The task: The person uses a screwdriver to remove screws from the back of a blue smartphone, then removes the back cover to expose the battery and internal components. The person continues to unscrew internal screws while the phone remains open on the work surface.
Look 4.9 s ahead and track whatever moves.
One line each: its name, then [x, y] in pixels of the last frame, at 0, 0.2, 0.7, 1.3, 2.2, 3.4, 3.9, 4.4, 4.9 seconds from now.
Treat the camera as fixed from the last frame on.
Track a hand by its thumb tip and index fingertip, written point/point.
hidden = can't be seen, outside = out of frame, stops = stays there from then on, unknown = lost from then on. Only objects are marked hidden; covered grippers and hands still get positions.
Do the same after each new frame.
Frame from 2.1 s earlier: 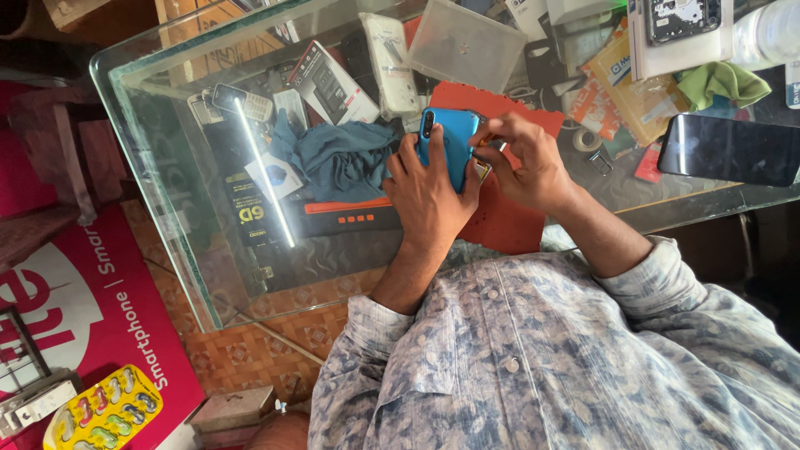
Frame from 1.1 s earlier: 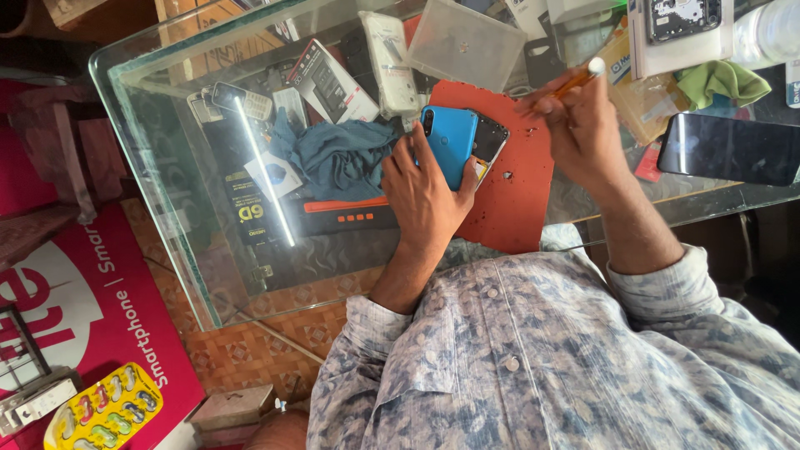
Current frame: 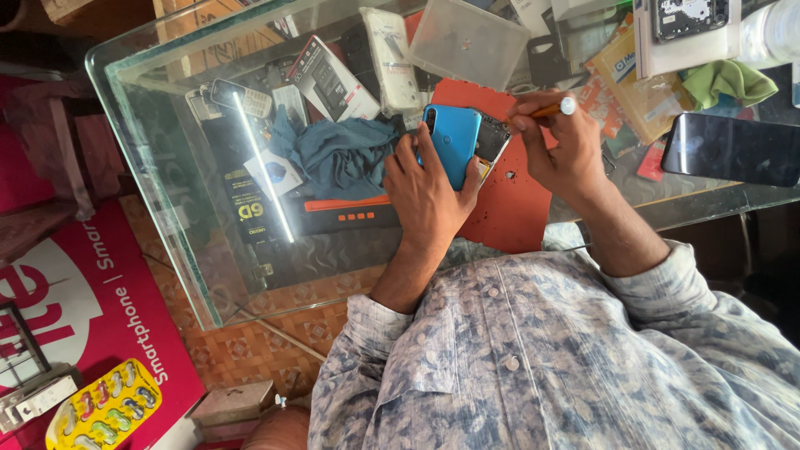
orange precision screwdriver: [541, 112] [557, 114] [563, 103] [531, 112] [509, 120] [515, 110] [527, 105] stops
right hand: [521, 114]/[525, 107] [543, 115]/[545, 112] [547, 104]/[558, 90] [516, 115]/[548, 96] [520, 134]/[521, 122] [512, 121]/[528, 89] [519, 118]/[548, 83] stops

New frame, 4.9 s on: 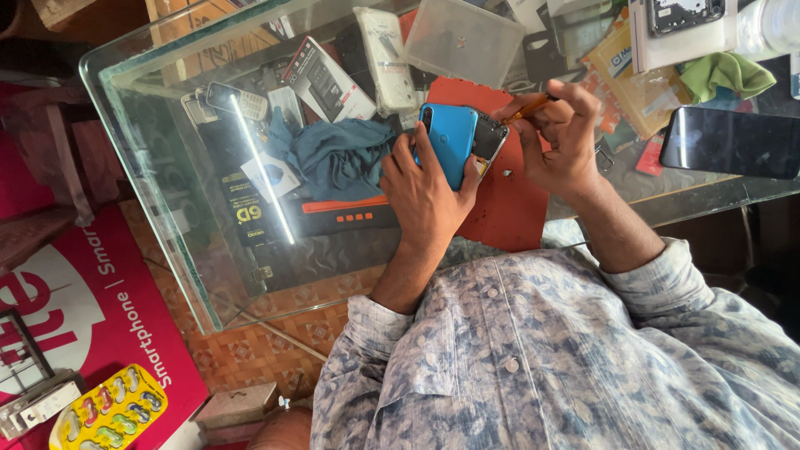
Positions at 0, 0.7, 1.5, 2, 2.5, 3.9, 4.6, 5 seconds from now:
blue phone back cover: [449, 145] [449, 144] [450, 144] [447, 148] [446, 148] [453, 149] [466, 150] [495, 200]
opened smartphone body: [482, 148] [483, 147] [485, 146] [481, 148] [480, 148] [484, 150] [479, 146] [483, 164]
orange precision screwdriver: [530, 109] [534, 113] [532, 111] [578, 94] [579, 87] [591, 111] [577, 143] [570, 131]
left hand: [470, 157]/[418, 124] [472, 156]/[418, 124] [475, 160]/[414, 125] [478, 181]/[409, 155] [475, 185]/[408, 154] [476, 185]/[415, 145] [475, 179]/[436, 157] [481, 184]/[480, 184]
right hand: [521, 121]/[551, 86] [529, 123]/[560, 92] [528, 121]/[551, 88] [559, 110]/[614, 61] [563, 95]/[575, 83] [575, 115]/[589, 106] [559, 145]/[541, 149] [561, 127]/[513, 121]

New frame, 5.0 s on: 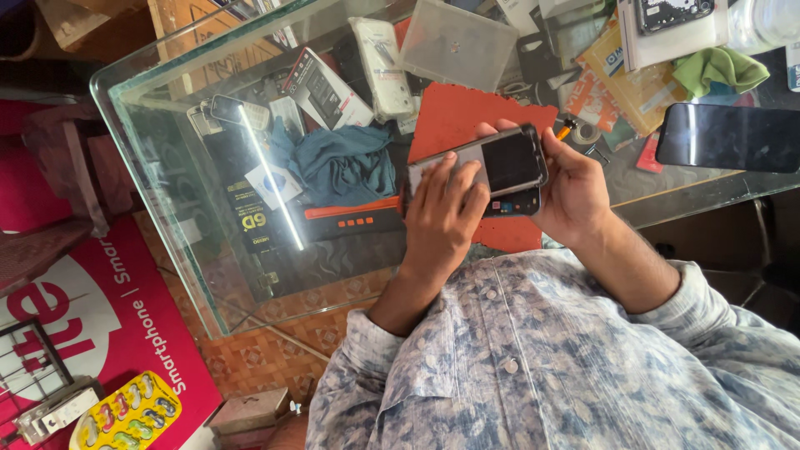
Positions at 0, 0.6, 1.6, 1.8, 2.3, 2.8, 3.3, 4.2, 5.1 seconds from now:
blue phone back cover: [490, 202] [446, 157] [458, 161] [459, 163] [458, 168] [449, 178] [447, 182] [447, 182] [440, 180]
opened smartphone body: [478, 167] [459, 136] [448, 144] [449, 145] [449, 146] [465, 148] [463, 148] [455, 156] [450, 154]
orange precision screwdriver: [562, 132] [560, 125] [590, 112] [562, 118] [510, 144] [500, 128] [508, 104] [469, 143] [449, 130]
left hand: [475, 187]/[473, 187] [450, 177]/[425, 162] [469, 186]/[437, 137] [467, 190]/[439, 138] [461, 204]/[439, 141] [450, 212]/[422, 156] [466, 213]/[418, 166] [463, 207]/[423, 155] [461, 193]/[423, 145]
right hand: [553, 130]/[506, 125] [541, 122]/[521, 128] [577, 119]/[563, 116] [565, 137]/[541, 123] [493, 164]/[498, 137] [494, 146]/[491, 117] [498, 112]/[510, 97] [475, 158]/[471, 148] [451, 145]/[443, 122]

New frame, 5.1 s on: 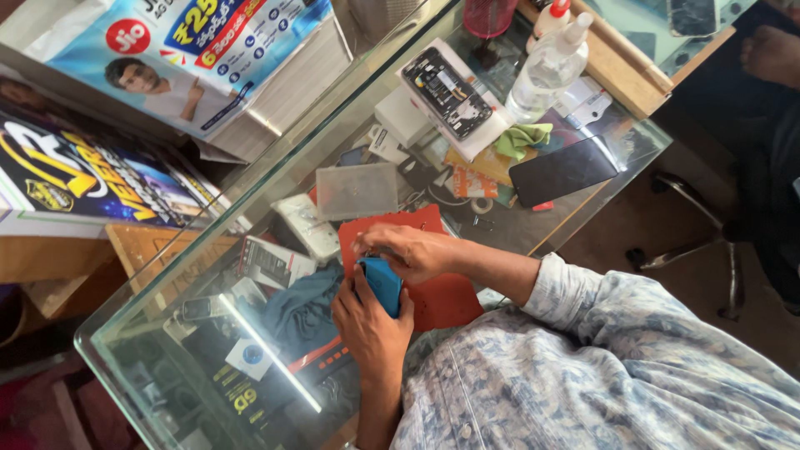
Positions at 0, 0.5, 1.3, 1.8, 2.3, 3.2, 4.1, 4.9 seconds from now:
blue phone back cover: [381, 288] [383, 286] [383, 285] [386, 283] [382, 286] [384, 268] [344, 268] [369, 287]
opened smartphone body: [381, 264] [386, 263] [389, 262] [391, 258] [391, 262] [394, 234] [351, 233] [380, 261]
orange precision screwdriver: [371, 247] [378, 233] [385, 232] [417, 205] [430, 196] [482, 201] [462, 196] [405, 227]
left hand: [404, 290]/[356, 266] [403, 293]/[357, 267] [405, 290]/[358, 264] [406, 290]/[360, 264] [401, 293]/[357, 267] [413, 265]/[353, 230] [369, 260]/[318, 230] [393, 292]/[348, 254]
right hand: [379, 257]/[362, 245] [375, 253]/[369, 231] [396, 240]/[382, 218] [417, 216]/[414, 181] [427, 207]/[432, 199] [477, 217]/[477, 209] [454, 212]/[455, 205] [408, 253]/[404, 202]

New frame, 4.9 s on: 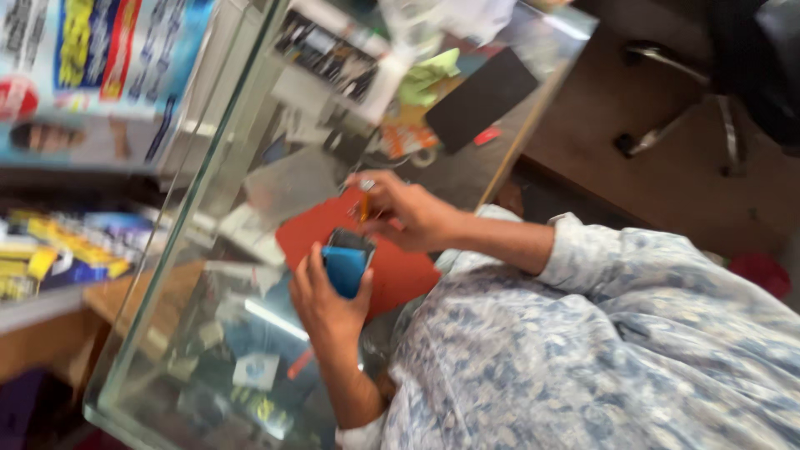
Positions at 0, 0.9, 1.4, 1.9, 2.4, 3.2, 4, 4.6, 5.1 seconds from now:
blue phone back cover: [344, 273] [361, 275] [361, 272] stops
opened smartphone body: [350, 245] [371, 247] stops
orange precision screwdriver: [365, 206] [359, 220] [351, 220] [349, 219] [358, 211] [374, 175] [358, 210] [358, 217] [344, 234]
left hand: [371, 273]/[315, 244] [387, 273]/[339, 237] [388, 273]/[339, 237] [388, 271]/[338, 236] [388, 271]/[340, 237] [391, 267]/[342, 234] stops
right hand: [375, 232]/[357, 180] [370, 228]/[357, 207] [355, 233]/[345, 217] [362, 225]/[344, 214] [358, 225]/[346, 201] [373, 190]/[377, 174] [366, 220]/[359, 189] [368, 231]/[353, 208] [356, 241]/[342, 235]

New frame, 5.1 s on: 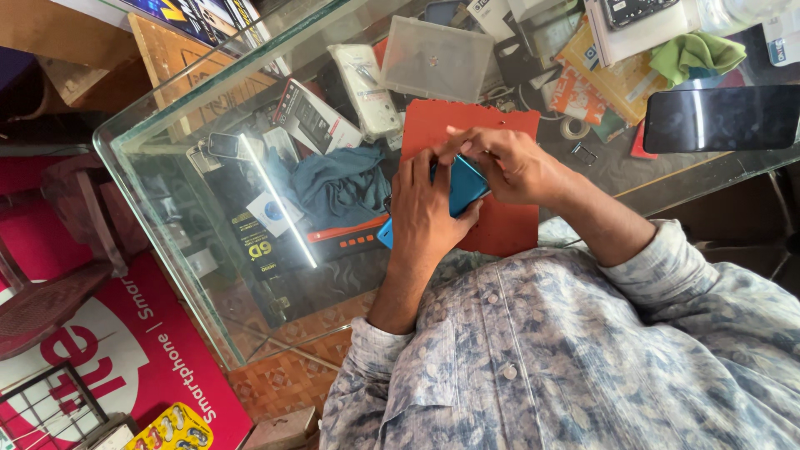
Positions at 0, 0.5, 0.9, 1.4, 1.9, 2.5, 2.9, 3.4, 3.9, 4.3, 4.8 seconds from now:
blue phone back cover: [450, 195] [451, 196] [449, 196] [449, 197] [448, 197] [448, 194] [449, 194] [447, 193] [453, 195] [447, 198] [454, 215]
opened smartphone body: [469, 172] [469, 172] [469, 171] [472, 172] [470, 171] [473, 170] [474, 170] [472, 171] [470, 169] [458, 169] [445, 187]
orange precision screwdriver: [465, 146] [471, 136] [469, 143] [484, 128] [481, 128] [526, 102] [542, 95] [545, 117] [528, 128] [509, 174] [497, 186]
left hand: [479, 202]/[446, 145] [478, 203]/[448, 145] [476, 205]/[447, 149] [477, 204]/[445, 144] [475, 204]/[445, 144] [477, 204]/[445, 143] [476, 209]/[447, 146] [471, 216]/[433, 150] [476, 223]/[453, 161] [476, 237]/[413, 159] [451, 193]/[425, 183]
right hand: [467, 159]/[472, 145] [462, 151]/[472, 125] [470, 154]/[474, 131] [484, 141]/[502, 107] [480, 145]/[496, 109] [512, 121]/[532, 80] [532, 103]/[548, 90] [533, 127]/[543, 106] [525, 148]/[518, 135] [490, 196]/[509, 163] [484, 216]/[497, 173]

